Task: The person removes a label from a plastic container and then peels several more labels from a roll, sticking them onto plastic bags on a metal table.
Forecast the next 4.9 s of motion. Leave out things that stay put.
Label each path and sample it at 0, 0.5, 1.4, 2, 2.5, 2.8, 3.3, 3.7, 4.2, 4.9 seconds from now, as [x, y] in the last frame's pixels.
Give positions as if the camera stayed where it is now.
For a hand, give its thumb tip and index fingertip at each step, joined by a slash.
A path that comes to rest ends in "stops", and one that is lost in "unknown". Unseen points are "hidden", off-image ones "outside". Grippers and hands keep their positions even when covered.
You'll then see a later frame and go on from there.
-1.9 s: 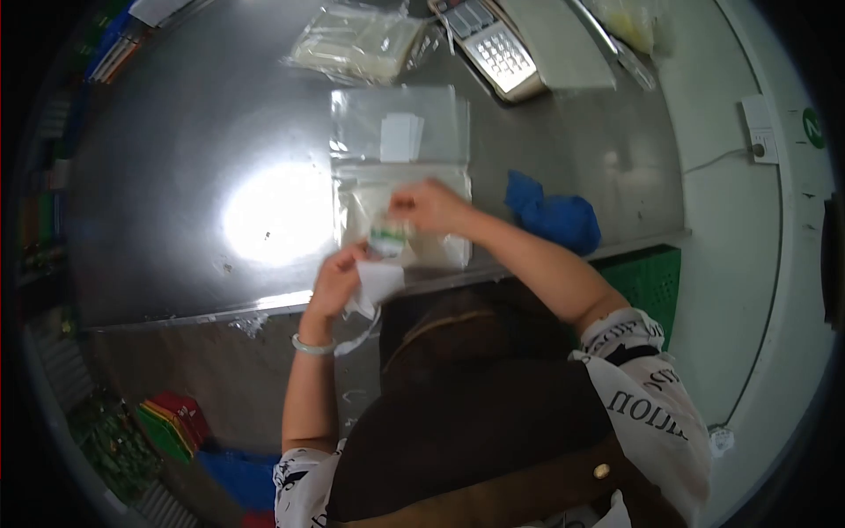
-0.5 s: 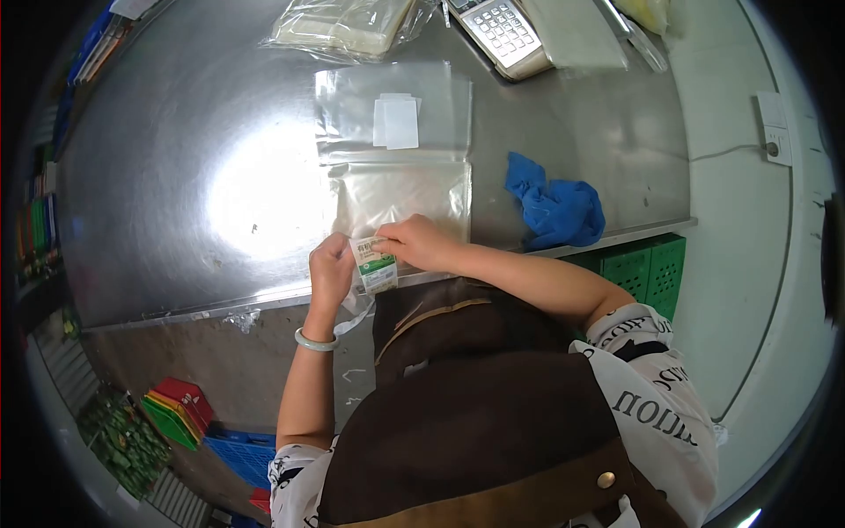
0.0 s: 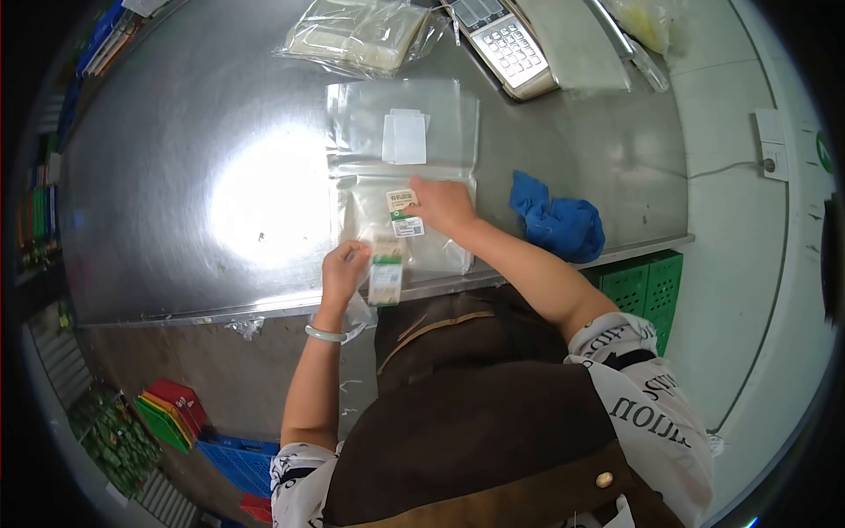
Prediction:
strip of labels on white backing: [383, 277] [371, 278] [365, 280] [365, 266] [377, 289] [367, 285] [367, 270] [382, 282] [361, 279] [386, 280]
green and white label: [385, 275] [373, 283] [402, 202] [390, 143] hidden hidden hidden hidden hidden hidden
green and white label: hidden hidden [371, 287] [364, 262] [391, 220] [391, 212] hidden hidden hidden hidden
green and white label: hidden hidden hidden hidden hidden hidden [372, 267] [392, 207] [400, 202] hidden
green and white label: hidden hidden hidden hidden hidden hidden hidden hidden [365, 286] [395, 217]
clear plastic bag: [404, 224] [401, 216] [398, 122] hidden hidden hidden hidden hidden hidden hidden
clear plastic bag: hidden hidden [400, 219] [374, 131] [382, 125] [382, 125] hidden hidden hidden hidden
left hand: [364, 253]/[363, 245] [346, 254]/[351, 251] [352, 256]/[353, 250] [350, 247]/[354, 234] [354, 254]/[350, 260] [346, 255]/[349, 250] [356, 248]/[360, 242] [358, 256]/[349, 267] [352, 258]/[357, 253] [363, 251]/[357, 260]
right hand: [410, 206]/[420, 190] [432, 186]/[431, 185] [415, 206]/[420, 189] [448, 157]/[446, 150] [401, 208]/[402, 193] [428, 231]/[423, 216] [420, 198]/[414, 187] [393, 205]/[399, 190] [430, 220]/[427, 211] [399, 207]/[405, 196]

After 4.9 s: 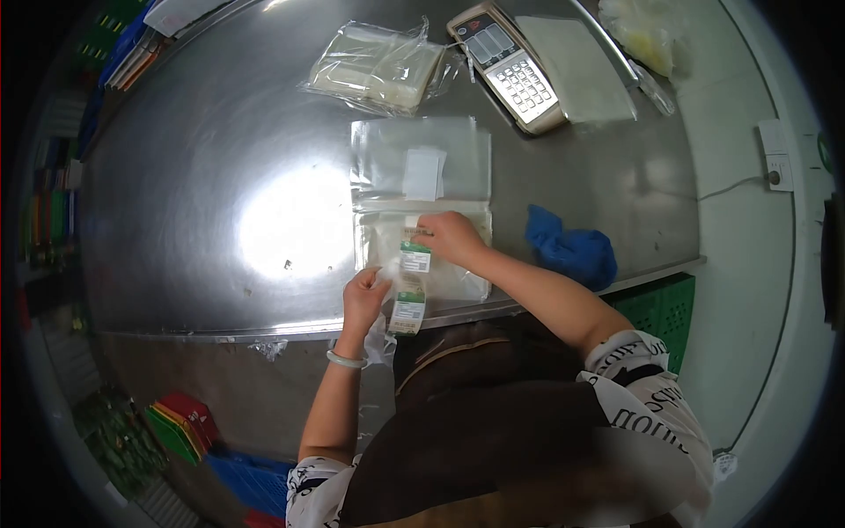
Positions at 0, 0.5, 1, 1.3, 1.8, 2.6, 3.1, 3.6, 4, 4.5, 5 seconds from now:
strip of labels on white backing: [407, 309] [395, 309] [406, 304] [395, 310] [391, 302] [393, 311] [393, 301] [408, 308] [388, 306] [393, 300] [396, 304]
green and white label: hidden [398, 312] [410, 283] [418, 242] [419, 228] hidden hidden hidden hidden hidden hidden
green and white label: hidden hidden hidden hidden [392, 306] [419, 251] [419, 251] hidden hidden hidden hidden
green and white label: hidden hidden hidden hidden hidden hidden [396, 308] [413, 261] [414, 246] hidden hidden
green and white label: hidden hidden hidden hidden hidden hidden hidden hidden hidden [395, 298] [420, 248]
clear plastic bag: hidden hidden [423, 251] [423, 251] [423, 239] [423, 159] hidden hidden hidden hidden hidden
clear plastic bag: hidden hidden hidden hidden hidden hidden [426, 252] [426, 252] [426, 252] [423, 163] [424, 158]
left hand: [385, 281]/[379, 290] [380, 291]/[383, 289] [397, 277]/[393, 280] [381, 287]/[380, 286] [379, 282]/[377, 281] [380, 289]/[374, 296] [382, 274]/[383, 272] [389, 281]/[379, 293] [377, 289]/[376, 279] [380, 274]/[377, 262] [379, 284]/[368, 293]
right hand: [420, 240]/[426, 230] [448, 254]/[446, 243] [412, 265]/[418, 260] [426, 234]/[430, 222] [464, 201]/[462, 200] [438, 250]/[441, 237] [494, 160]/[492, 163] [414, 250]/[421, 246] [446, 262]/[448, 246] [466, 183]/[468, 175] [421, 240]/[429, 229]

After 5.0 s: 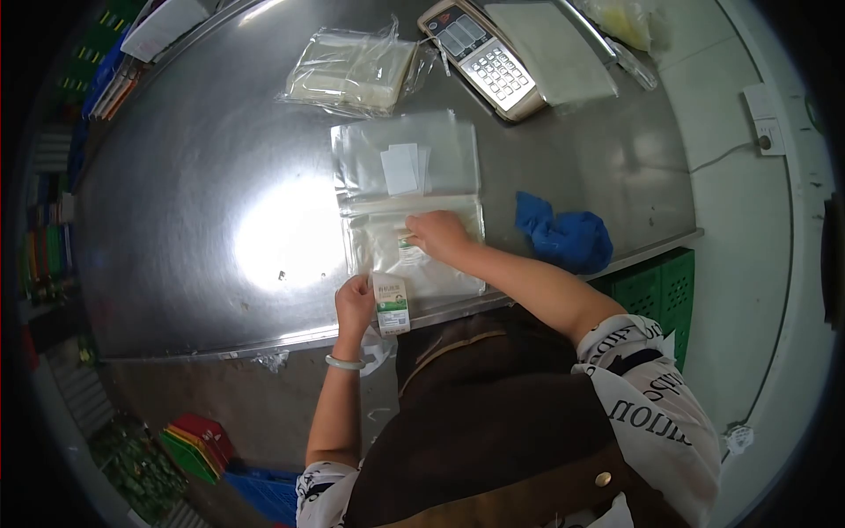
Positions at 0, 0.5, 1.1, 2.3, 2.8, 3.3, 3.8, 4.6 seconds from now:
left hand: [372, 286]/[363, 296] [375, 291]/[377, 286] [381, 285]/[377, 294] [382, 280]/[370, 293] [372, 293]/[374, 291] [389, 274]/[389, 274] [370, 293]/[372, 286] [382, 277]/[373, 284]
right hand: [410, 238]/[416, 226] [435, 244]/[439, 241] [402, 235]/[408, 234] [405, 239]/[411, 233] [446, 268]/[446, 257] [409, 264]/[410, 258] [435, 243]/[434, 226] [406, 255]/[411, 252]

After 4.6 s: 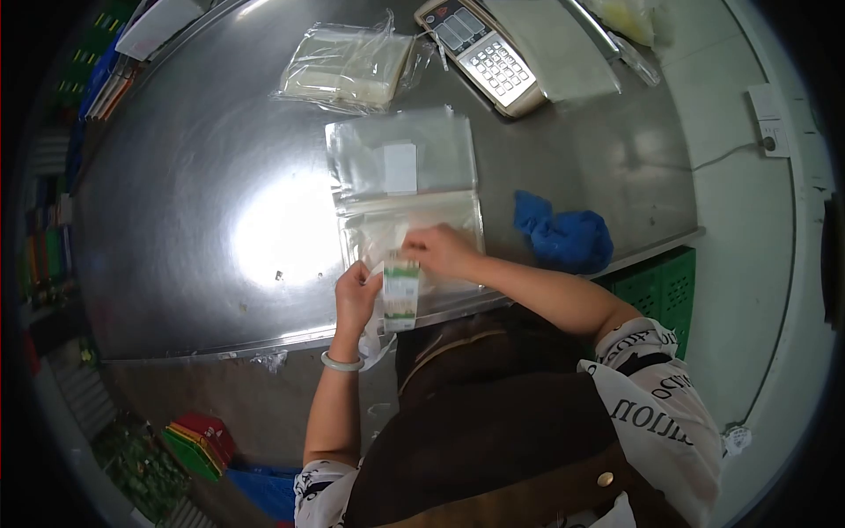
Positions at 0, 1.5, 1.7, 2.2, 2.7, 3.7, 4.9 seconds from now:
strip of labels on white backing: [399, 302] [393, 309] [380, 312] [373, 315] [391, 305] [400, 309] [408, 303]
left hand: [380, 278]/[370, 285] [372, 289]/[366, 298] [362, 293]/[360, 283] [361, 293]/[362, 286] [370, 282]/[367, 292] [382, 283]/[376, 290] [394, 280]/[390, 283]
right hand: [403, 256]/[408, 253] [416, 231]/[419, 217] [442, 251]/[440, 235] [461, 185]/[460, 180] [410, 240]/[416, 223] [401, 276]/[410, 269] [410, 273]/[408, 262]

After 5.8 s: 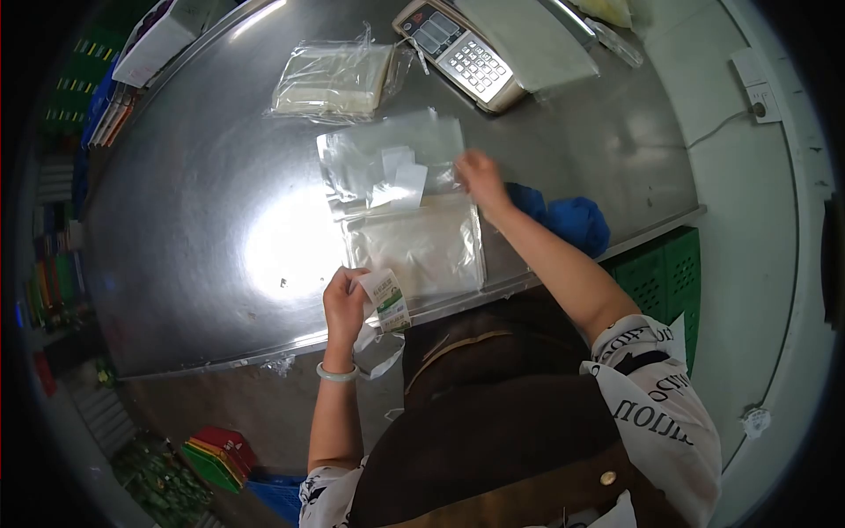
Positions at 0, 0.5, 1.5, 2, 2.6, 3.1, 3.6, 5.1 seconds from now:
clear plastic bag: [396, 178] [397, 159] hidden hidden hidden hidden hidden hidden
clear plastic bag: hidden hidden [413, 242] [413, 242] [391, 159] [393, 159] hidden hidden
left hand: [365, 282]/[367, 280] [381, 280]/[374, 293] [382, 269]/[380, 269] [368, 287]/[368, 287] [368, 271]/[367, 263] [373, 284]/[370, 291] [367, 281]/[363, 285] [363, 281]/[363, 278]
right hand: [456, 167]/[455, 168] [404, 238]/[409, 232] [401, 264]/[403, 257] [417, 223]/[414, 214] [438, 168]/[440, 163] [408, 232]/[407, 219] [433, 235]/[435, 232] [433, 257]/[435, 250]

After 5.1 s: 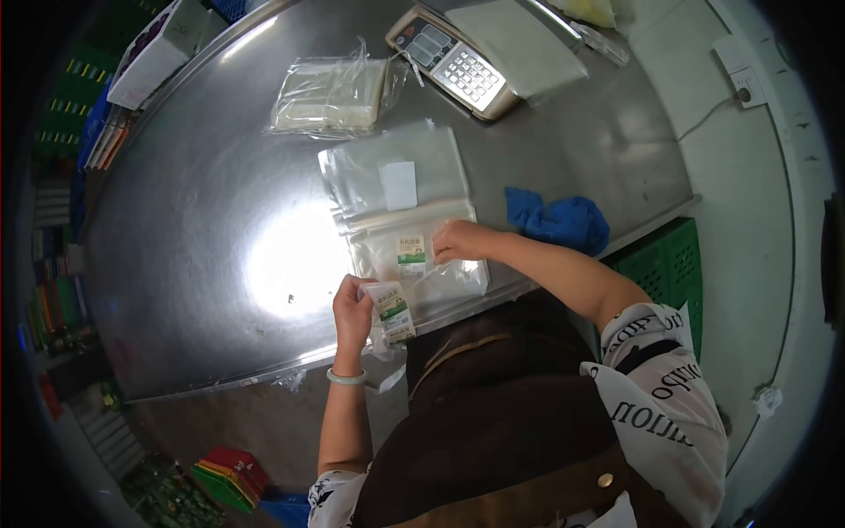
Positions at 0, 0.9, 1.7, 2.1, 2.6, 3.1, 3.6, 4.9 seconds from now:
left hand: [373, 291]/[372, 289] [372, 297]/[371, 300] [382, 285]/[382, 277] [384, 296]/[371, 311] [377, 304]/[380, 296] [383, 280]/[383, 278] [370, 296]/[372, 300] [371, 301]/[370, 304]
right hand: [439, 265]/[441, 257] [415, 248]/[417, 228] [420, 242]/[420, 237] [406, 246]/[412, 238] [442, 270]/[441, 262] [404, 266]/[402, 257] [409, 241]/[412, 228] [408, 241]/[407, 224]

